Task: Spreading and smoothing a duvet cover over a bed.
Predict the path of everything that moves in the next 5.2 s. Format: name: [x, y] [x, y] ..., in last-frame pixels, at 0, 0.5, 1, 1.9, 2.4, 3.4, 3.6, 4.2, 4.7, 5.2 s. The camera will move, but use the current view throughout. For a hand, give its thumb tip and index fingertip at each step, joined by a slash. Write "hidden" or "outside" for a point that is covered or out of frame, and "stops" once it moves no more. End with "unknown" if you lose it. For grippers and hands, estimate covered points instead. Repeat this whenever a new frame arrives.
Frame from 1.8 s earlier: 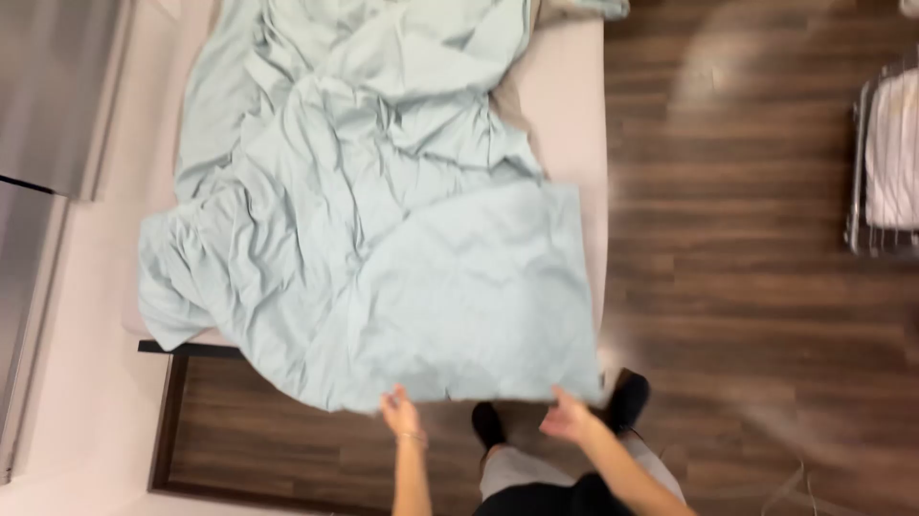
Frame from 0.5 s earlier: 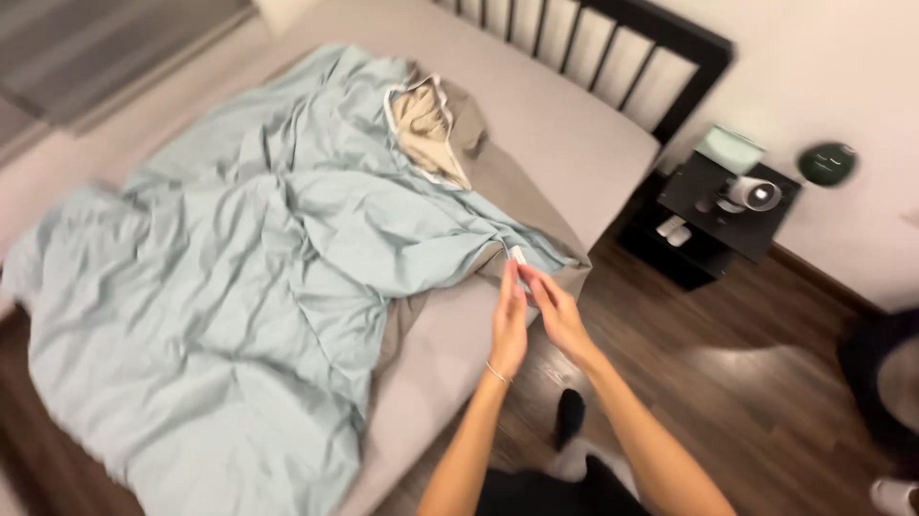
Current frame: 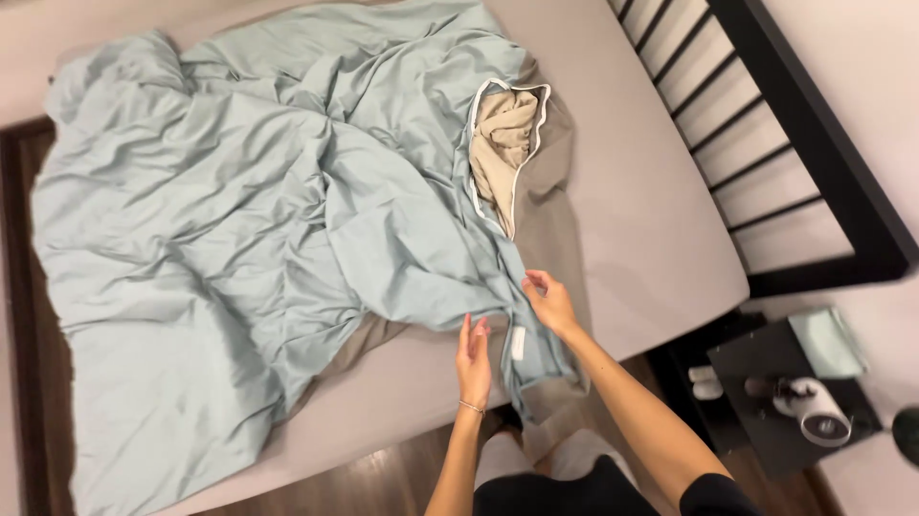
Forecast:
light blue and grey duvet cover with duvet inside: [294, 222] [314, 192] [383, 180] [379, 133] [379, 133] [379, 133] [379, 133] [379, 133] outside outside
left hand: [478, 334]/[468, 316] [480, 294]/[465, 291] [480, 280]/[459, 282] [501, 305]/[484, 311] [349, 417]/[342, 413] outside/[93, 504] outside/[83, 503] [55, 513]/outside outside outside
right hand: [523, 283]/[526, 274] [450, 225]/[461, 201] [683, 160]/[679, 165] [531, 263]/[529, 255] [410, 308]/[414, 306] [102, 512]/[118, 497] [88, 510]/[99, 495] outside/[24, 495] outside outside

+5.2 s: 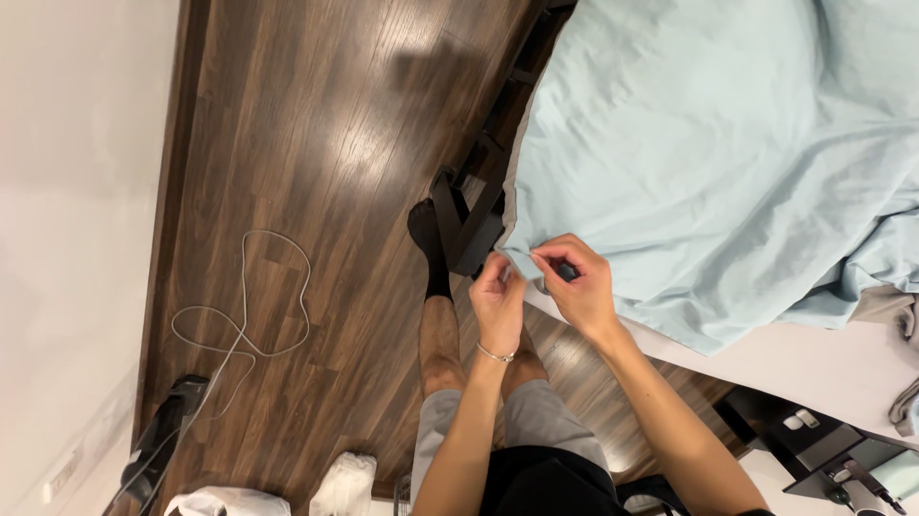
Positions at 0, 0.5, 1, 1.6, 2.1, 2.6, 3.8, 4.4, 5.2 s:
light blue and grey duvet cover with duvet inside: [725, 151] [706, 161] [703, 170] [706, 173] [705, 169] [698, 166] [699, 161] [691, 175] [675, 174]
left hand: [527, 269]/[525, 261] [507, 286]/[503, 287] [531, 283]/[527, 270] [507, 283]/[511, 282] [515, 280]/[520, 277] [504, 282]/[515, 269] [492, 308]/[492, 302] [446, 293]/[446, 299] [425, 294]/[422, 296]
right hand: [535, 256]/[536, 254] [545, 268]/[543, 271] [538, 260]/[543, 259] [530, 227]/[547, 222] [538, 273]/[539, 273] [535, 287]/[537, 282] [567, 201]/[567, 219] [592, 187]/[599, 185] [606, 260]/[579, 253]

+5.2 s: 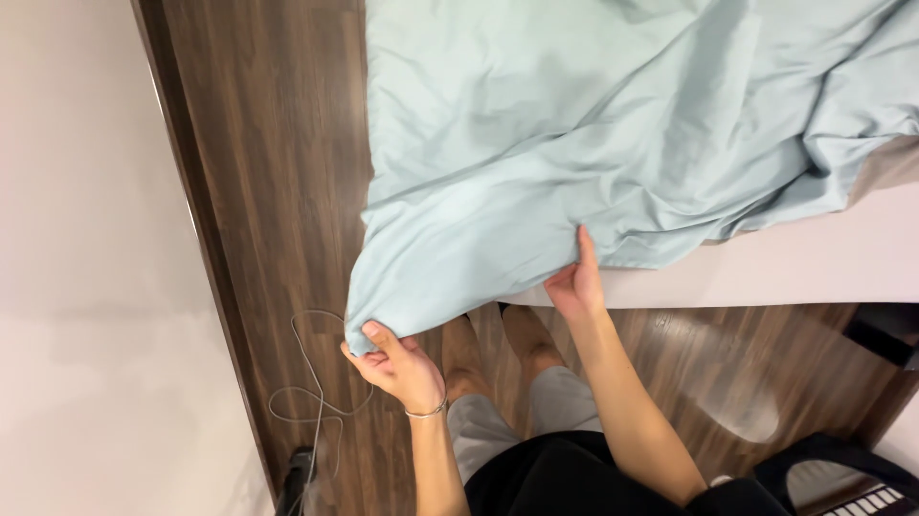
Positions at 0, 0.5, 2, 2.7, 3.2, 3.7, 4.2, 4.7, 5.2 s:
light blue and grey duvet cover with duvet inside: [617, 122] [562, 132] [645, 149] [531, 165] [567, 170] [563, 165] [565, 173] [563, 163] [577, 166]
left hand: [367, 327]/[373, 326] [280, 426]/[304, 395] [315, 342]/[330, 342] [552, 310]/[543, 289] [623, 267]/[610, 278] [622, 283]/[612, 283] [626, 290]/[615, 294] [628, 290]/[618, 294] [623, 293]/[622, 270]
right hand: [582, 228]/[558, 225] [637, 231]/[594, 220] [611, 270]/[601, 258] [604, 307]/[601, 295] [614, 308]/[608, 296] [604, 306]/[595, 295] [601, 302]/[591, 292] [607, 311]/[588, 293] [618, 317]/[608, 297]

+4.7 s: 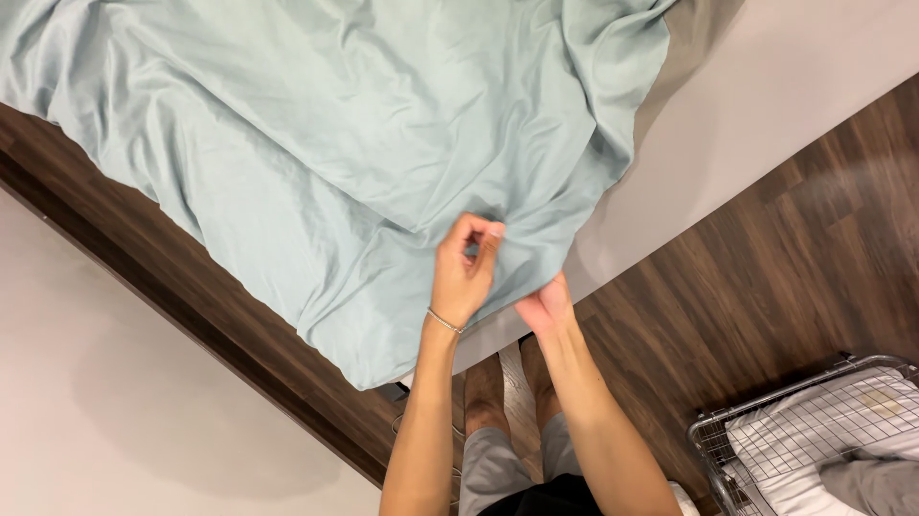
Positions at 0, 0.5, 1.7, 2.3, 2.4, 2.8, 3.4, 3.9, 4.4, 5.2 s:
light blue and grey duvet cover with duvet inside: [366, 136] [368, 134] [355, 139] [363, 136] [363, 141] [358, 141] [346, 155] [349, 130] [399, 26] outside
left hand: [496, 227]/[497, 235] [498, 232]/[480, 209] [511, 234]/[498, 255] [521, 244]/[509, 263] [514, 238]/[503, 263] [502, 220]/[485, 243] [407, 198]/[400, 229] [472, 317]/[488, 318] [443, 298]/[458, 269] [456, 318]/[461, 296]
right hand: [541, 245]/[518, 235] [538, 250]/[523, 233] [587, 261]/[577, 271] [538, 247]/[507, 247] [552, 251]/[522, 244] [536, 253]/[515, 241] [557, 305]/[552, 314] [533, 293]/[529, 285] [553, 232]/[520, 221] [593, 159]/[580, 164]

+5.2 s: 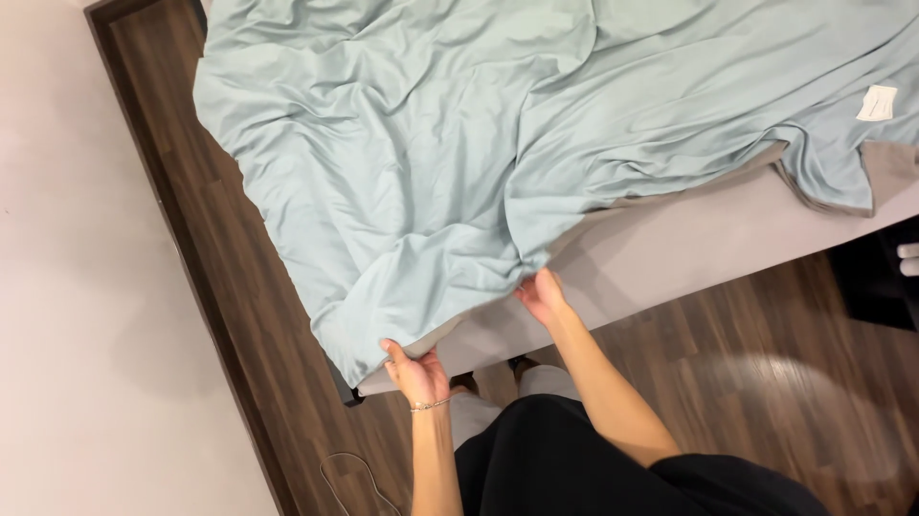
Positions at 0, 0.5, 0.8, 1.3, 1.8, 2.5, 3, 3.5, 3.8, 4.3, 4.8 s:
light blue and grey duvet cover with duvet inside: [510, 122] [480, 131] [466, 137] [464, 127] [463, 127] [482, 110] [541, 112] [520, 101] [520, 100] [527, 108] [514, 107]
left hand: [383, 341]/[393, 326] [380, 339]/[396, 337] [380, 338]/[389, 328] [387, 346]/[390, 331] [386, 342]/[397, 332] [382, 323]/[395, 301] [331, 319]/[339, 295] [343, 332]/[362, 309] [348, 334]/[364, 315] [281, 364]/[296, 337] [301, 395]/[311, 360]
right hand: [531, 256]/[521, 256] [521, 234]/[532, 232] [531, 235]/[538, 230] [529, 150]/[540, 152] [543, 220]/[531, 222] [577, 194]/[558, 191] [600, 219]/[600, 209] [573, 238]/[555, 244] [576, 233]/[555, 232] [588, 226]/[576, 222] [569, 234]/[553, 242]

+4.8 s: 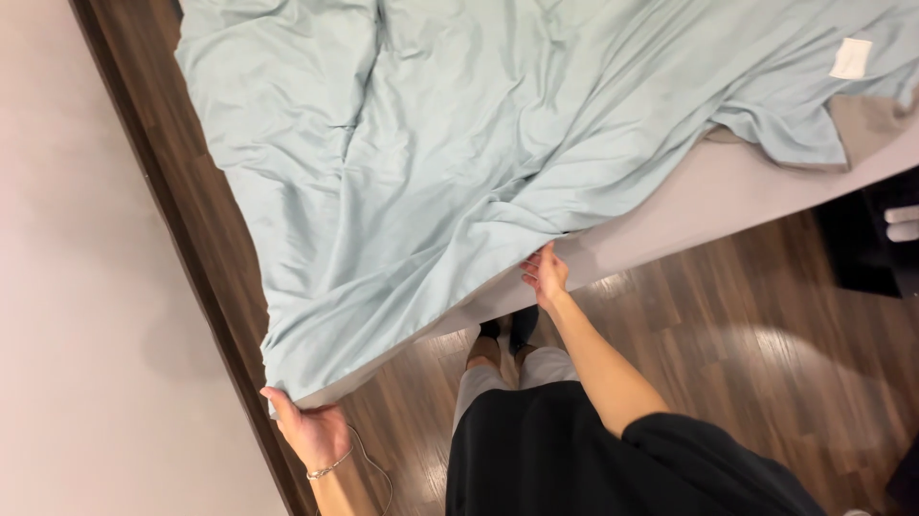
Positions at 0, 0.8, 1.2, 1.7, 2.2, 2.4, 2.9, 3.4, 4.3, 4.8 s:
light blue and grey duvet cover with duvet inside: [488, 115] [460, 145] [478, 151] [472, 121] [475, 114] [471, 88] [458, 95] [460, 95] [486, 67] outside
left hand: [260, 394]/[276, 360] [275, 407]/[292, 376] [276, 407]/[297, 378] [278, 417]/[297, 387] [303, 375]/[313, 366] [309, 388]/[337, 360] [287, 369]/[299, 361] [297, 353]/[300, 345] [289, 361]/[299, 353] outside
right hand: [547, 241]/[531, 248] [523, 298]/[487, 295] [502, 292]/[486, 295] [528, 263]/[511, 262] [608, 249]/[587, 235] [595, 232]/[581, 226] [580, 230]/[576, 240] [592, 242]/[574, 234] [601, 245]/[611, 257] outside

